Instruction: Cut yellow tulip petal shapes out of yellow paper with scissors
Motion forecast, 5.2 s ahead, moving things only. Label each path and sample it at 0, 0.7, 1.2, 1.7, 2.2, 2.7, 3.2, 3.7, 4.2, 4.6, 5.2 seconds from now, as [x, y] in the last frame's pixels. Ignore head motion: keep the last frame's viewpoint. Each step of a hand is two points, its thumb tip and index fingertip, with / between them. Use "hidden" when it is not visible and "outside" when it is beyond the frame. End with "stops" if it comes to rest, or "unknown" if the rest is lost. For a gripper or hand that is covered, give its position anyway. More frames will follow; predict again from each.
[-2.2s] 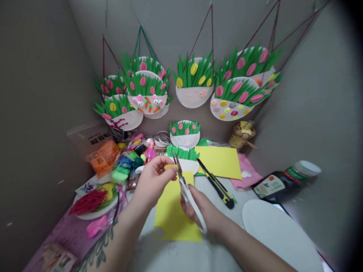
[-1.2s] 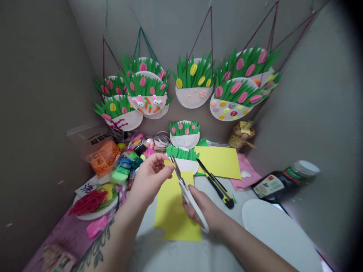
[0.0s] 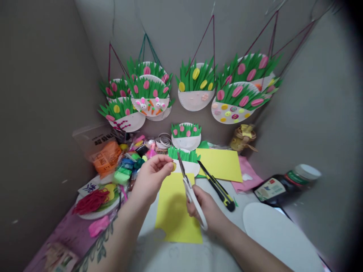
left hand: [175, 163]/[172, 161] [177, 165]/[178, 166] [177, 166]/[175, 166] [176, 167]/[174, 167] [176, 167]/[174, 167] [176, 167]/[174, 167] [175, 167]/[173, 167] [175, 167]/[173, 167] [174, 167]/[172, 167] stops

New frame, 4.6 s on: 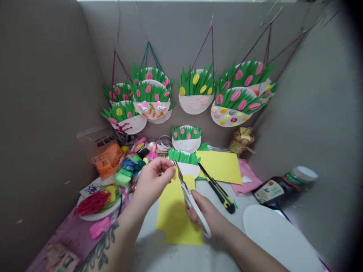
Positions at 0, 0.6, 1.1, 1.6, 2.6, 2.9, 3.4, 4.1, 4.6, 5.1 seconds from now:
white-handled scissors: [187, 193] [187, 192] [187, 192] [188, 192] [187, 192] [187, 193] [187, 193] [187, 194] [187, 194] [205, 179]
small yellow paper petal: [175, 174] [173, 172] [172, 169] [171, 167] [170, 168] [170, 168] [169, 169] [168, 169] [166, 168] [165, 173]
left hand: [174, 168]/[173, 168] [174, 167]/[172, 166] [174, 165]/[170, 164] [177, 168]/[171, 165] [173, 168]/[166, 166] [171, 168]/[165, 167] [169, 167]/[163, 166] [167, 167]/[164, 165] [165, 168]/[164, 165] [164, 172]/[167, 160]
right hand: [186, 216]/[190, 209] [188, 215]/[191, 209] [187, 215]/[191, 209] [191, 215]/[191, 208] [190, 216]/[192, 209] [189, 216]/[192, 209] [186, 215]/[193, 209] [186, 216]/[194, 210] [189, 217]/[194, 209] [201, 194]/[206, 193]

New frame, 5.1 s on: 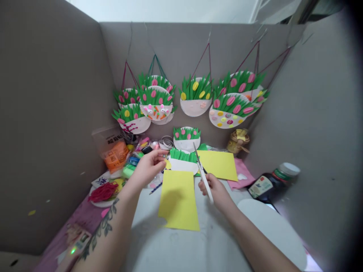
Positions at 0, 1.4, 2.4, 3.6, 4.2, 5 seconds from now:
white-handled scissors: [202, 172] [209, 195] [217, 192] [218, 204] [221, 193] [206, 204]
yellow paper sheet with notched corner: [179, 199] [179, 199] [181, 180] [177, 228] [165, 203] [172, 208]
small yellow paper petal: [167, 164] [152, 207] hidden hidden hidden hidden
left hand: [166, 163]/[169, 154] [148, 196]/[150, 195] [169, 193]/[169, 188] [170, 201]/[176, 201] [160, 195]/[156, 182] [165, 201]/[160, 186]
right hand: [198, 185]/[203, 184] [204, 203]/[208, 204] [208, 202]/[210, 198] [215, 223]/[216, 210] [218, 215]/[218, 208] [207, 229]/[206, 220]

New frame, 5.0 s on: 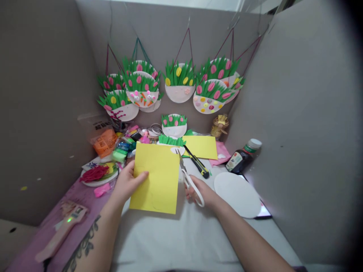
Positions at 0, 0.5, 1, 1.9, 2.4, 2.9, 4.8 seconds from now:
white-handled scissors: [186, 175] [186, 175] [187, 179] [189, 185] [192, 188] [192, 190] [180, 185]
yellow paper sheet with notched corner: [156, 178] [156, 179] [149, 181] [143, 189] [141, 193] [140, 194] hidden
left hand: [150, 172]/[146, 162] [149, 172]/[145, 162] [144, 173]/[142, 162] [140, 178]/[142, 163] [141, 180]/[144, 165] [140, 181]/[143, 167] unknown
right hand: [186, 193]/[186, 187] [189, 195]/[186, 188] [194, 196]/[192, 192] [195, 201]/[197, 195] [201, 203]/[199, 197] [203, 204]/[201, 199] [189, 202]/[180, 200]

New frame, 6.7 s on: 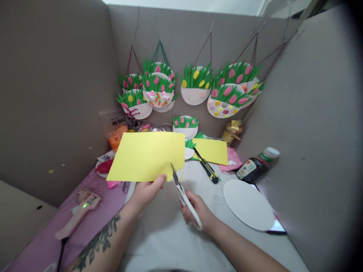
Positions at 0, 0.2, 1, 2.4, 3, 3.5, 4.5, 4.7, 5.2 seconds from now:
yellow paper sheet with notched corner: [149, 156] [148, 154] [160, 155] [174, 160] [175, 163] [175, 165] [180, 165] [180, 164] [170, 158]
left hand: [163, 176]/[160, 187] [162, 175]/[158, 188] [158, 173]/[155, 183] [156, 165]/[157, 174] [162, 169]/[161, 180] [162, 171]/[160, 180] [164, 175]/[163, 183] [164, 175]/[163, 183] [160, 171]/[159, 181]
right hand: [178, 212]/[184, 207] [178, 212]/[185, 207] [182, 213]/[188, 208] [181, 212]/[187, 207] [180, 213]/[185, 208] [185, 216]/[185, 210] [188, 216]/[188, 211] [188, 216]/[189, 210] [191, 217]/[189, 209]

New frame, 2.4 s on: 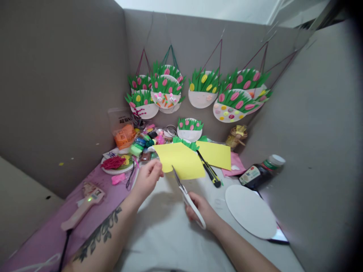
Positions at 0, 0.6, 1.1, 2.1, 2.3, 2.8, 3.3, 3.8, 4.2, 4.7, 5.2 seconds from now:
yellow paper sheet with notched corner: [179, 160] [181, 163] [180, 165] [185, 166] [185, 164] [175, 158] [180, 164] [187, 157] [188, 157] [190, 159] [194, 160]
left hand: [162, 164]/[162, 173] [168, 168]/[165, 179] [168, 170]/[165, 179] [170, 174]/[168, 182] [170, 174]/[168, 182] [166, 170]/[164, 180] [169, 174]/[166, 184] [168, 174]/[165, 184] stops
right hand: [184, 212]/[189, 207] [183, 213]/[187, 208] [187, 217]/[188, 210] [190, 217]/[191, 212] [190, 217]/[191, 211] [193, 218]/[192, 210] [195, 218]/[192, 210] [192, 214]/[192, 206] [189, 214]/[191, 206] [191, 214]/[192, 206] [193, 214]/[193, 206]

